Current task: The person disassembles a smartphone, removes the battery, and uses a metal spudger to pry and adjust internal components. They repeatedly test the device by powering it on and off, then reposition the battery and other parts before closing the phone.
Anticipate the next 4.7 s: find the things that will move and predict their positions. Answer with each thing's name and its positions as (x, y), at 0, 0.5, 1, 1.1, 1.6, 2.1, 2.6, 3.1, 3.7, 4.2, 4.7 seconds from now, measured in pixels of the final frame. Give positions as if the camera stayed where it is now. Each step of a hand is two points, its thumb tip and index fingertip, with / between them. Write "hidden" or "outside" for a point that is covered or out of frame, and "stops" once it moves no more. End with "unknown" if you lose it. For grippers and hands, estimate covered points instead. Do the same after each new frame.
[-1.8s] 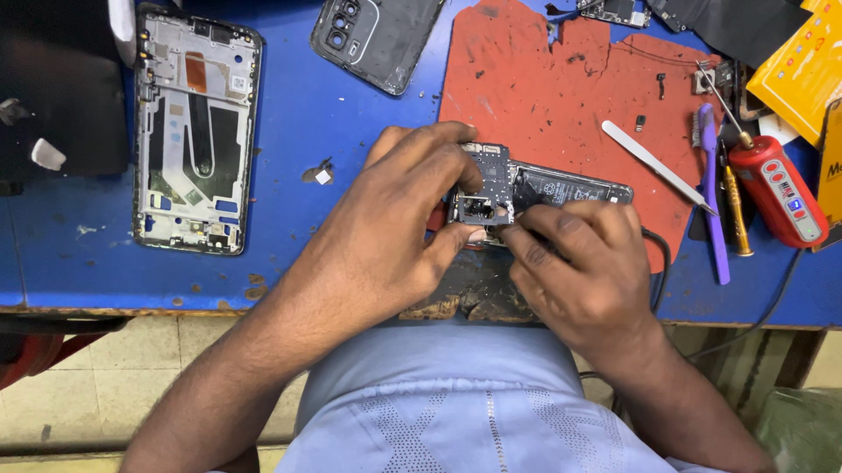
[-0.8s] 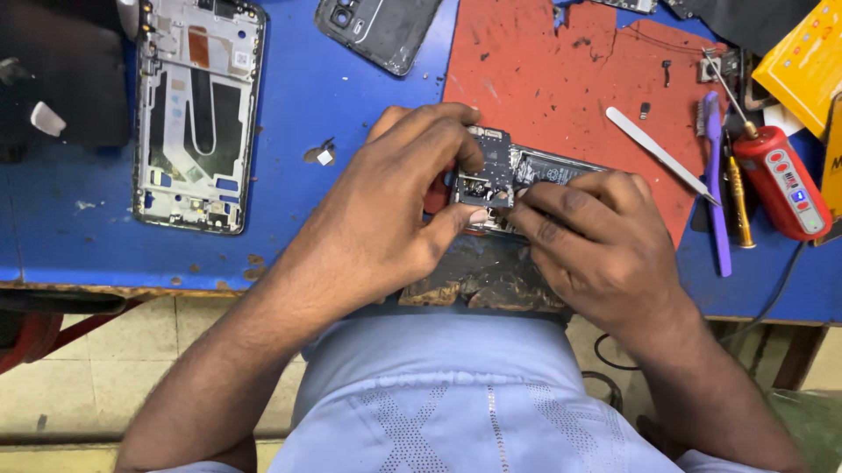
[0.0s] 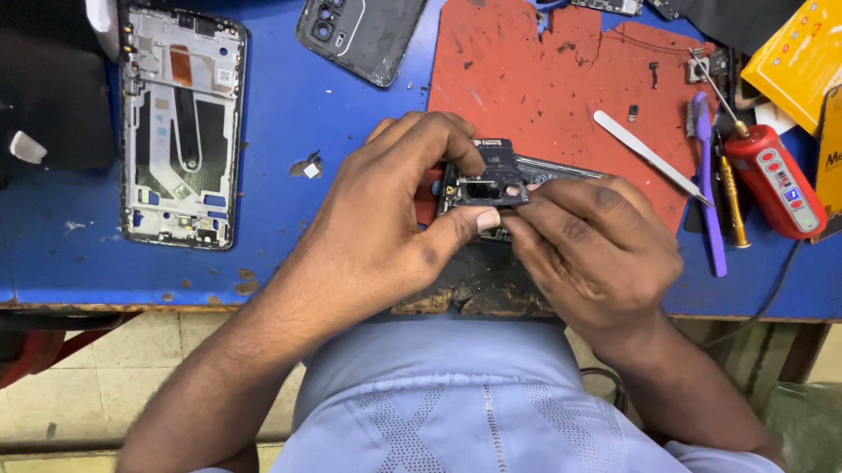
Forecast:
small black phone circuit board: (491, 175) (487, 178) (474, 175) (474, 175) (472, 178) (470, 178) (495, 178) (491, 183) (489, 179) stops
metal tweezers: (651, 156) (651, 156) (651, 156) (651, 156) (651, 156) (651, 156) (651, 156) (651, 156) (648, 145) (707, 181) (624, 231)
left hand: (490, 219)/(470, 172) (481, 219)/(465, 175) (471, 222)/(452, 175) (470, 223)/(452, 174) (471, 222)/(452, 175) (460, 223)/(459, 164) (454, 213)/(479, 151) (465, 209)/(487, 147) (465, 213)/(488, 144) stops
right hand: (509, 213)/(527, 199) (509, 214)/(525, 202) (508, 221)/(507, 205) (513, 220)/(507, 206) (503, 249)/(498, 220) (504, 251)/(494, 220) (502, 251)/(492, 219) (499, 250)/(489, 220) (668, 178)/(663, 147) (639, 209)/(676, 188) (526, 239)/(568, 226)

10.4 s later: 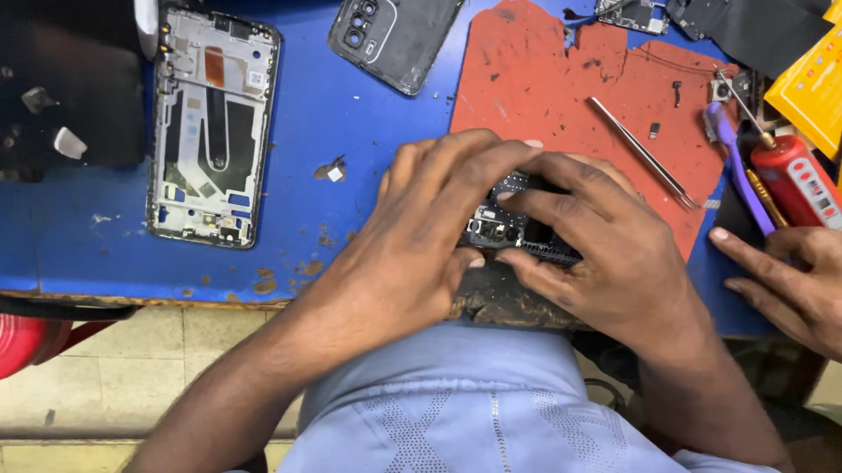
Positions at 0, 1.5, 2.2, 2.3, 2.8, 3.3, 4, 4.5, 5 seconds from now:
small black phone circuit board: (496, 213) (487, 199) (488, 202) (489, 202) (488, 202) (500, 194) (491, 193) stops
left hand: (459, 255)/(522, 148) (442, 268)/(462, 217) (444, 272)/(456, 238) (445, 274)/(458, 232) (444, 270)/(467, 213) (463, 237)/(476, 165) (449, 230)/(470, 166) (456, 241)/(491, 155) (458, 239)/(487, 145)
right hand: (500, 254)/(517, 194) (493, 257)/(489, 190) (493, 257)/(488, 190) (495, 258)/(490, 190) (495, 262)/(488, 191) (502, 254)/(502, 203) (498, 250)/(492, 208) stops

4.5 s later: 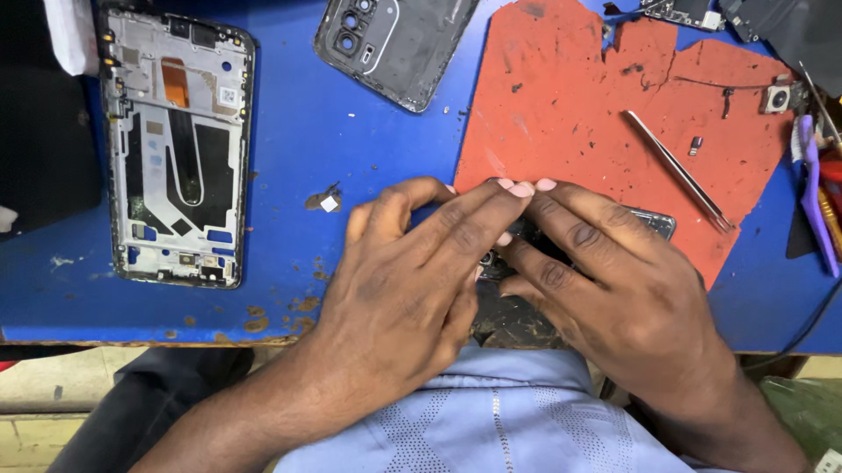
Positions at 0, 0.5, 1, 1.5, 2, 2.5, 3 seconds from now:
small black phone circuit board: (507, 231) (510, 228) (524, 226) (518, 232) stops
left hand: (467, 277)/(513, 189) (469, 274)/(507, 179) (489, 273)/(526, 176) (490, 271)/(523, 178) (487, 273)/(522, 179) (488, 278)/(522, 181) (485, 276)/(525, 185)
right hand: (507, 284)/(507, 236) (522, 279)/(508, 242) (527, 276)/(524, 235) (524, 307)/(521, 279) (534, 309)/(518, 282) (542, 259)/(555, 223) (532, 265)/(538, 227)

